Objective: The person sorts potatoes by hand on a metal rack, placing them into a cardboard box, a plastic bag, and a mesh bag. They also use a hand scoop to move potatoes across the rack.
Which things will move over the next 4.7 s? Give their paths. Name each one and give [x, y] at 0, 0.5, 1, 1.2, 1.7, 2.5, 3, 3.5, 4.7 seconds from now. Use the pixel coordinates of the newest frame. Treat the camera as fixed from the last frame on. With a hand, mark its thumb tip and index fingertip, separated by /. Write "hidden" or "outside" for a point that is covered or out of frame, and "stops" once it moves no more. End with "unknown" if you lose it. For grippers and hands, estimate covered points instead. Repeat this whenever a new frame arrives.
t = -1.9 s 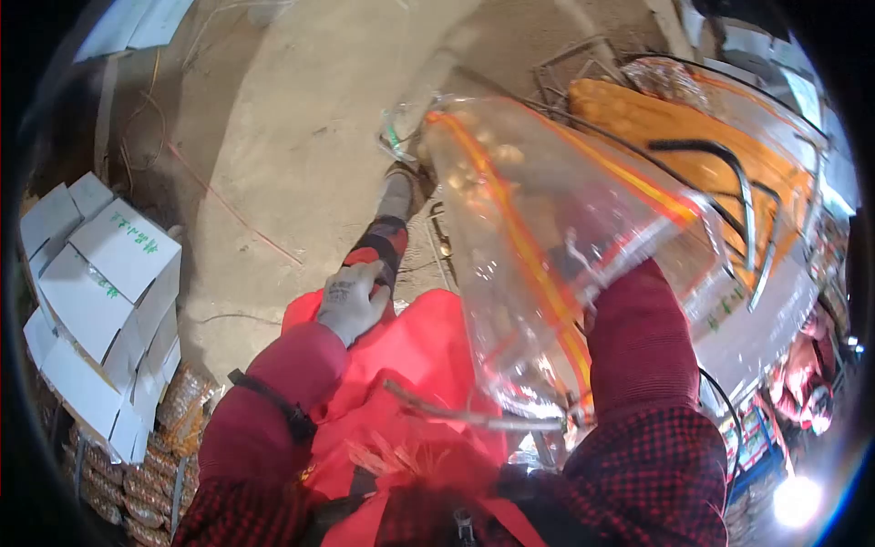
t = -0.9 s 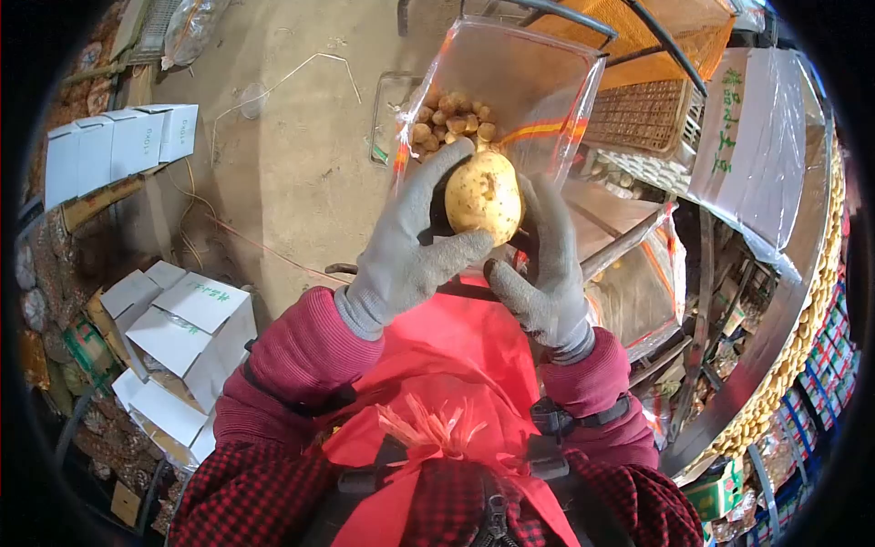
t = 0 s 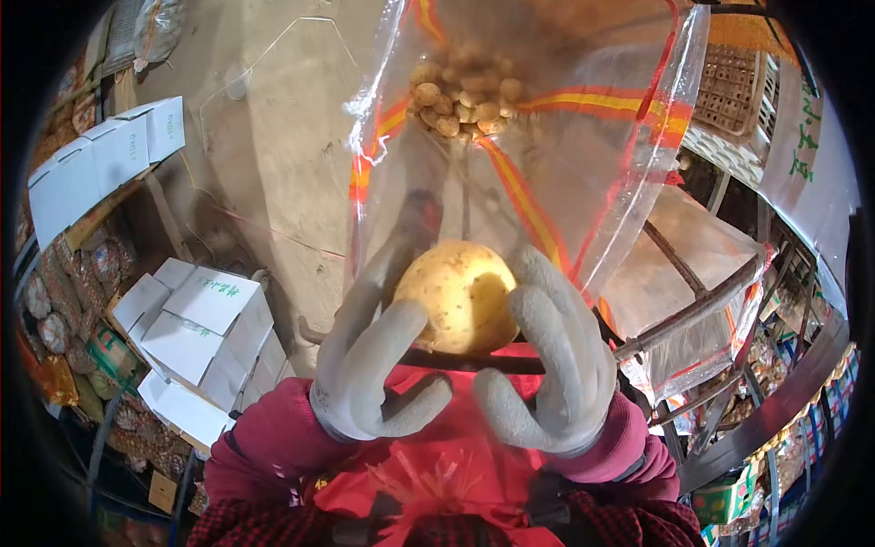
large yellow potato: [458, 297] [412, 324] [463, 104] [463, 104] [463, 104] [463, 104] hidden hidden hidden
left hand: [442, 374]/[422, 287] [425, 381]/[392, 312] [422, 395]/[407, 330] [434, 395]/[432, 348] [433, 403]/[438, 355] [442, 380]/[437, 354] [393, 340]/[396, 317] [364, 288]/[359, 262] [365, 280]/[357, 256]
right hand: [474, 374]/[505, 291] [477, 402]/[507, 361] [491, 410]/[483, 388] [486, 405]/[473, 389] [465, 377]/[460, 373] [450, 368]/[428, 338] [432, 96]/[445, 89] [408, 95]/[418, 90] [468, 106]/[477, 98]

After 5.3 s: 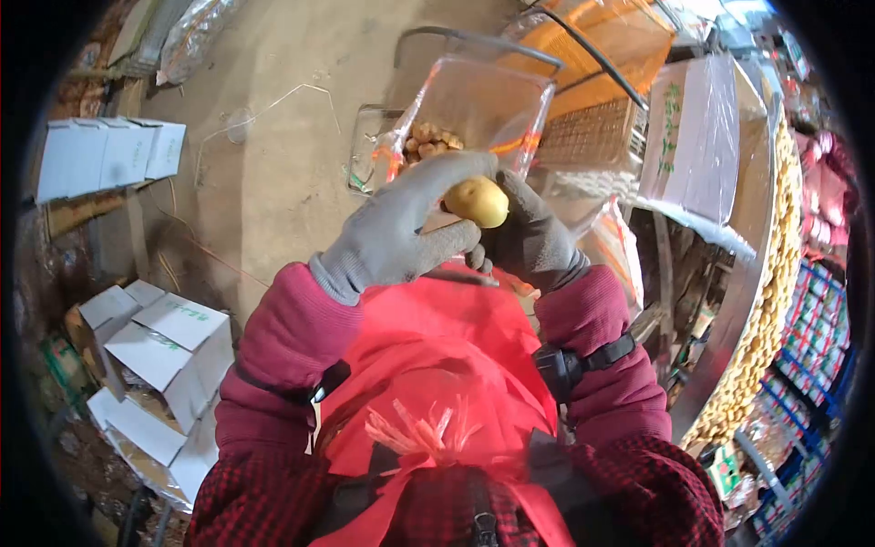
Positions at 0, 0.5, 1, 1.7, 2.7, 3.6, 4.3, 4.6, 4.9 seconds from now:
small yellow potato: [477, 202] [583, 257] [644, 317] hidden hidden hidden hidden hidden hidden
round tan potato: hidden hidden hidden hidden hidden hidden [764, 344] [765, 361] [756, 381]
mottled tan potato: hidden hidden hidden hidden hidden hidden [758, 354] [765, 372] [768, 376]
left hand: [463, 225]/[470, 153] [576, 276]/[579, 224] [641, 319]/[641, 306] [691, 274]/[688, 237] [748, 361]/[759, 350] [745, 362]/[754, 353] [752, 351]/[759, 351] [771, 363]/[767, 360] [769, 381]/[761, 370]
right hand: [513, 171]/[456, 193] [605, 265]/[554, 277] [685, 355]/[667, 343] [665, 430]/[661, 416] [715, 411]/[719, 399] [720, 414]/[723, 403] [762, 352]/[761, 345] [769, 376]/[768, 366] [773, 377]/[775, 365]

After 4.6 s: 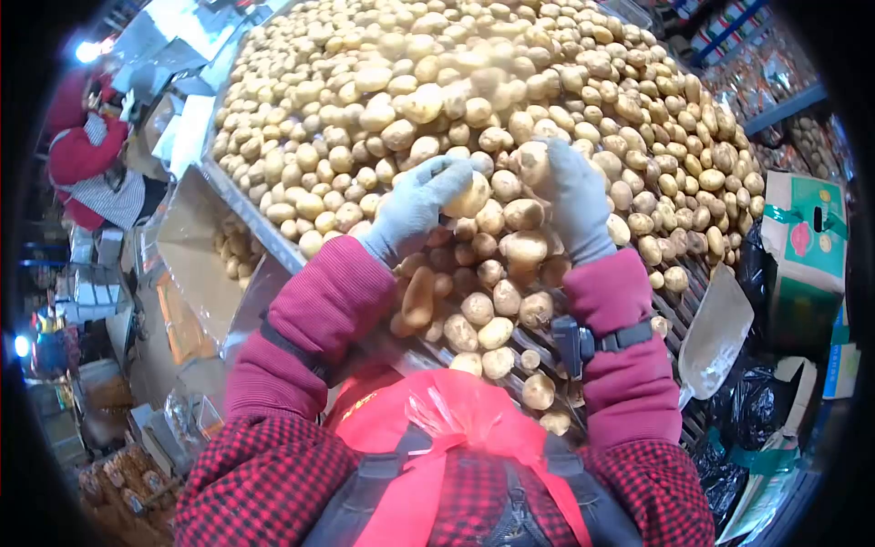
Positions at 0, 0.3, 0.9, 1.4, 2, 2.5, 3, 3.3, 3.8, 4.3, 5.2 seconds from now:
round tan potato: [465, 194] [415, 312] [228, 262] hidden hidden hidden hidden hidden hidden hidden hidden
mottled tan potato: [535, 165] [410, 267] hidden hidden hidden hidden hidden hidden hidden hidden hidden
handful of potatoes: hidden hidden hidden hidden hidden hidden [393, 45] [374, 46] [205, 231] hidden hidden
left hand: [473, 172]/[485, 171] [408, 278]/[434, 251] [214, 269]/[229, 246] [232, 185]/[215, 176] [398, 73]/[403, 56] [393, 30]/[393, 10] [419, 30]/[419, 20] [388, 17]/[389, 12] [193, 208]/[196, 204] [220, 203]/[206, 199] [244, 151]/[238, 137]
right hand: [549, 151]/[533, 145] [413, 246]/[396, 227] [343, 250]/[334, 213] [391, 172]/[394, 151] [430, 171]/[426, 154] [436, 167]/[431, 150] [437, 170]/[430, 153] [436, 168]/[431, 153] [438, 161]/[432, 147] [426, 168]/[425, 151] [435, 165]/[431, 147]

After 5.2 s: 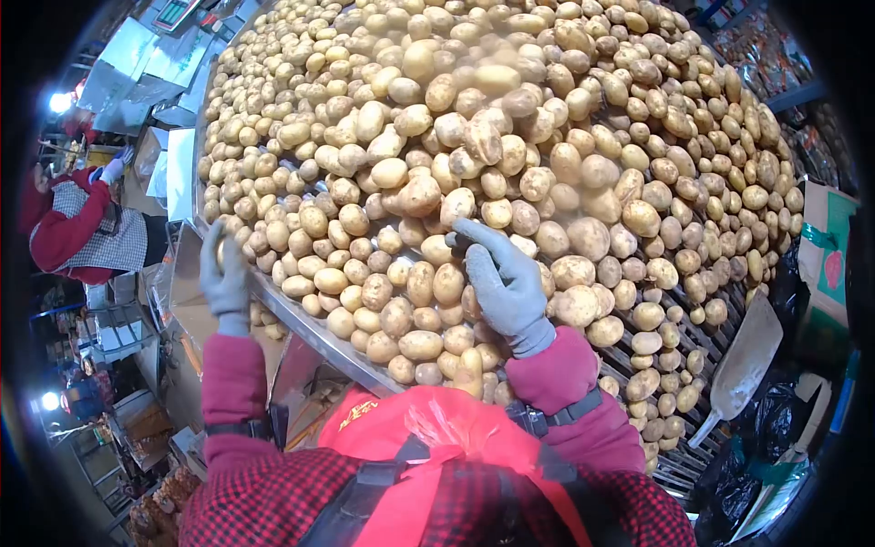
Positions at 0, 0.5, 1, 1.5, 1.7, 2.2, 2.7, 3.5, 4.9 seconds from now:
left hand: [232, 241]/[221, 223] [283, 269]/[262, 238] [462, 218]/[493, 199] [428, 186]/[440, 171] [416, 139]/[416, 115] [385, 39]/[382, 7] [476, 157]/[471, 107] [470, 148]/[473, 96] [374, 155]/[388, 139]
right hand: [469, 254]/[460, 227] [510, 224]/[534, 182] [511, 182]/[531, 128] [451, 135]/[476, 75] [418, 81]/[436, 39] [553, 52]/[567, 30] [625, 129]/[628, 120] [632, 128]/[631, 120] [533, 291]/[524, 261]

